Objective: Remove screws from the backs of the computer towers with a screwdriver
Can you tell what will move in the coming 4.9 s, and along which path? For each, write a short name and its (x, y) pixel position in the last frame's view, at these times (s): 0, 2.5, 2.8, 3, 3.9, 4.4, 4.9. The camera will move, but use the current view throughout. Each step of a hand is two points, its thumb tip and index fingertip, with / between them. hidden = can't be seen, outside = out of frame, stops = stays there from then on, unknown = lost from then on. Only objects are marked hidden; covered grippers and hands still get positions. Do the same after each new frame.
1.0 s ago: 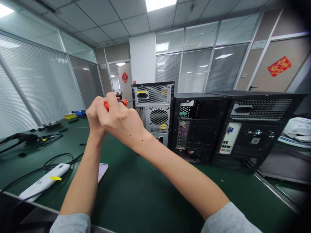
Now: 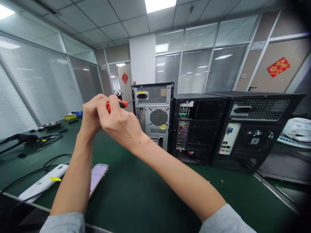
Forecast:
orange and black screwdriver: (121, 104) (128, 104) (127, 104) stops
right hand: (111, 114)/(105, 107) (117, 115)/(110, 108) (117, 115)/(112, 109) (116, 116)/(111, 109) (114, 114)/(108, 104) stops

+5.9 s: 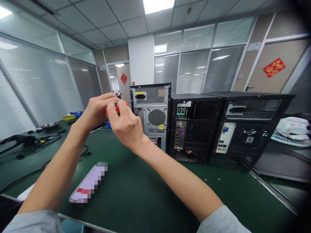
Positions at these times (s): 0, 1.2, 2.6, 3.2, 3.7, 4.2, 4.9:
orange and black screwdriver: (118, 107) (175, 153) (206, 163) (203, 166) (203, 167) (203, 169) (203, 179)
right hand: (113, 114)/(109, 107) (179, 161)/(178, 150) (223, 164)/(219, 162) (223, 167)/(219, 160) (226, 173)/(223, 163) (224, 177)/(223, 167) (208, 188)/(223, 180)

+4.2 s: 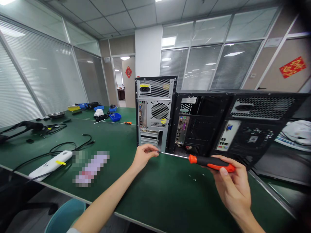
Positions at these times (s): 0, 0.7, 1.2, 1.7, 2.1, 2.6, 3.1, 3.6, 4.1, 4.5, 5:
orange and black screwdriver: (201, 161) (200, 168) (192, 166) (149, 163) (137, 158) (136, 158) stops
small metal screw: (159, 152) (158, 154) (152, 149) (141, 147) hidden hidden hidden hidden hidden hidden hidden
left hand: (159, 154)/(157, 151) (157, 154)/(156, 153) (151, 148)/(150, 140) (131, 140)/(134, 138) (134, 145)/(137, 140) (136, 146)/(139, 140) (136, 147)/(139, 140) (136, 148)/(138, 140) stops
right hand: (221, 168)/(222, 159) (205, 177)/(220, 170) (198, 175)/(208, 167) (153, 172)/(147, 172) (137, 169)/(130, 168) (134, 169)/(127, 169) (132, 170)/(126, 171) stops

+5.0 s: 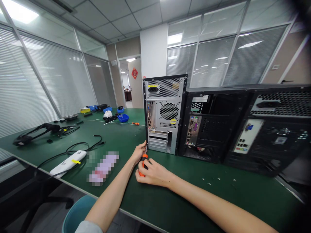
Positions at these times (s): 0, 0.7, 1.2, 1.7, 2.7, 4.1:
right hand: (143, 173)/(137, 173) (140, 170)/(134, 168) (140, 170)/(134, 168) (138, 177)/(131, 177) (139, 169)/(137, 168) (140, 166)/(144, 163)

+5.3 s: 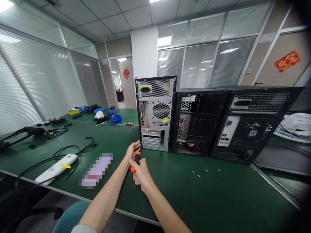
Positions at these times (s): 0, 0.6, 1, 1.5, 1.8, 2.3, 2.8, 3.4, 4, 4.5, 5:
right hand: (131, 159)/(137, 162) (132, 157)/(138, 163) (135, 157)/(138, 164) (137, 155)/(138, 164) (137, 156)/(139, 163) (137, 159)/(138, 163) (138, 163)/(136, 162) (138, 158)/(137, 161) (135, 160)/(138, 165) (137, 159)/(138, 163) (138, 162)/(136, 163)

